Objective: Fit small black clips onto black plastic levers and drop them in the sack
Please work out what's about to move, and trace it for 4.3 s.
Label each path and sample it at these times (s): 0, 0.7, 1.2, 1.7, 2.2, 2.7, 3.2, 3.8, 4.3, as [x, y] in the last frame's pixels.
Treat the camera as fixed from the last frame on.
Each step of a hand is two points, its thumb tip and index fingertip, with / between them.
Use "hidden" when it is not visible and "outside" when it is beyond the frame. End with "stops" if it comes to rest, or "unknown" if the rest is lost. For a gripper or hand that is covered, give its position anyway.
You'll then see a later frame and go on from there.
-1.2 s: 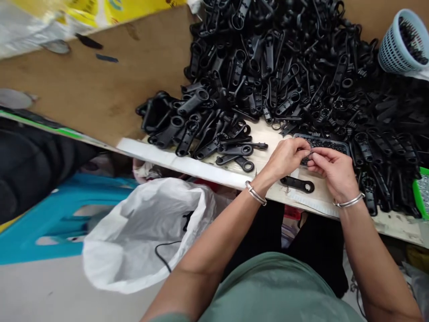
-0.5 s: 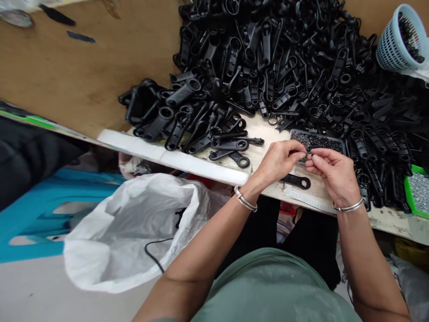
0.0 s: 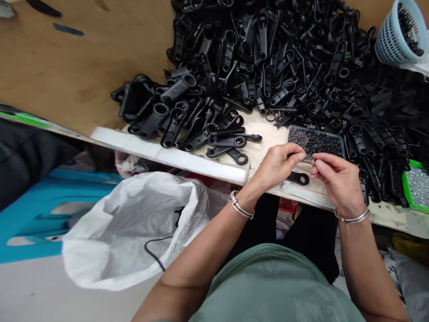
small black clip: [312, 160] [314, 164] [312, 167] [309, 167] [306, 180] hidden hidden hidden hidden
left hand: [305, 155]/[306, 159] [311, 164]/[311, 166] [311, 168]/[313, 169] [304, 170]/[308, 169] [287, 182]/[293, 179] [289, 183]/[292, 182] [289, 182]/[292, 183] [286, 180]/[289, 188] [293, 186]/[297, 193]
right hand: [314, 162]/[314, 156] [314, 168]/[319, 164] [312, 170]/[314, 167] [311, 169]/[311, 168] [310, 182]/[307, 184] [306, 182]/[305, 186] [309, 180]/[306, 181] [307, 181]/[304, 186] [308, 177]/[315, 169]

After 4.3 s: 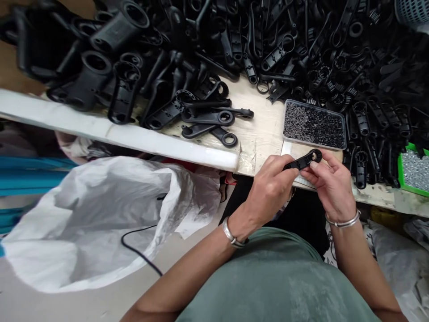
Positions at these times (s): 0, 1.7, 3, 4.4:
black plastic lever: hidden hidden [279, 160] [292, 160]
left hand: [292, 171]/[296, 179] [223, 110]/[231, 111] [237, 128]/[242, 117] [279, 152]/[284, 162]
right hand: [309, 162]/[315, 152] [366, 145]/[364, 126] [326, 153]/[324, 144] [312, 160]/[305, 149]

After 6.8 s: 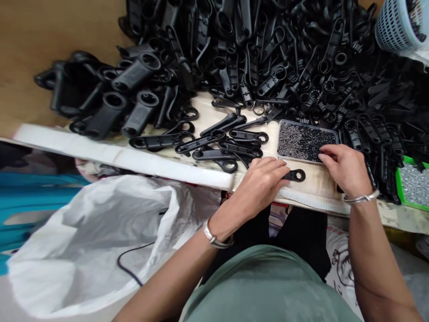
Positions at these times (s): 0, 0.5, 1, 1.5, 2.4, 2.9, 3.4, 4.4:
small black clip: hidden hidden [316, 151] [311, 151] [309, 155] [309, 160] [306, 164] hidden
left hand: [287, 179]/[289, 175] [285, 142]/[288, 153] [286, 144]/[286, 155] [296, 142]/[303, 141] [313, 161]/[305, 155] [304, 164]/[307, 164] [296, 173]/[303, 169] [285, 185]/[291, 184]
right hand: [320, 155]/[317, 151] [315, 145]/[310, 146] [319, 152]/[315, 151] [310, 153]/[310, 148] [308, 159]/[312, 154] [311, 162]/[307, 162] [309, 167]/[306, 167] [302, 183]/[301, 186]

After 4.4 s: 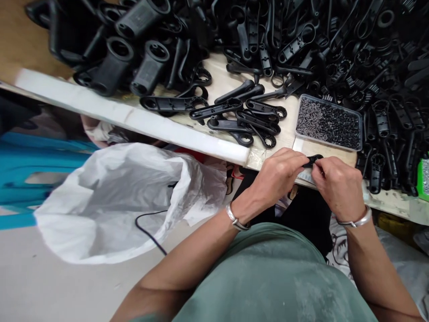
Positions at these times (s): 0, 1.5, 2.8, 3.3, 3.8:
black plastic lever: [258, 131] [258, 131] [258, 131] [258, 131] [266, 139]
left hand: [302, 165]/[309, 164] [306, 169]/[311, 169] [265, 140]/[272, 130] [264, 142]/[267, 137] [259, 143]/[266, 146]
right hand: [319, 164]/[316, 168] [321, 167]/[330, 151] [424, 162]/[425, 140] unknown

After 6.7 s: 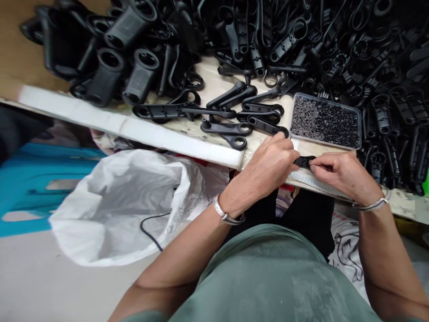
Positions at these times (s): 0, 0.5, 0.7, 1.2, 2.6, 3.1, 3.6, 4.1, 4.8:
small black clip: hidden hidden hidden [333, 128] [327, 145] [324, 149] [321, 168] [311, 165] hidden
left hand: [297, 167]/[294, 163] [305, 125]/[303, 136] [309, 123]/[308, 137] [312, 118]/[321, 122] [330, 151]/[325, 142] [322, 157]/[324, 154] [293, 169]/[299, 166] [294, 170]/[299, 168] [296, 169]/[295, 173]
right hand: [315, 168]/[310, 175] [343, 138]/[337, 135] [333, 136]/[330, 133] [337, 130]/[332, 129] [331, 150]/[324, 151] [326, 154]/[320, 158] [325, 171]/[321, 175] [314, 168]/[311, 172] [315, 167]/[314, 175]

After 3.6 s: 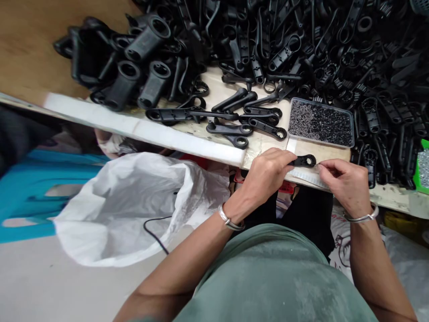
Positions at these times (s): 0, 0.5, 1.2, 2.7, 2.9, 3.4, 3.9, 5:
black plastic lever: [298, 161] [298, 162] [297, 162] [304, 160] [308, 161] [306, 161] [319, 168] hidden
small black clip: [318, 165] [308, 162] hidden hidden hidden hidden hidden hidden
left hand: [292, 166]/[297, 163] [292, 166]/[297, 164] [294, 165]/[293, 169] [298, 169]/[302, 175] [301, 170]/[307, 176] [300, 172]/[304, 175] [302, 182]/[312, 183] [250, 138]/[253, 136]
right hand: [321, 167]/[318, 171] [311, 164]/[309, 169] [312, 163]/[312, 172] [313, 161]/[318, 151] [313, 159]/[318, 153] [316, 162]/[315, 156] [318, 168]/[319, 159] unknown

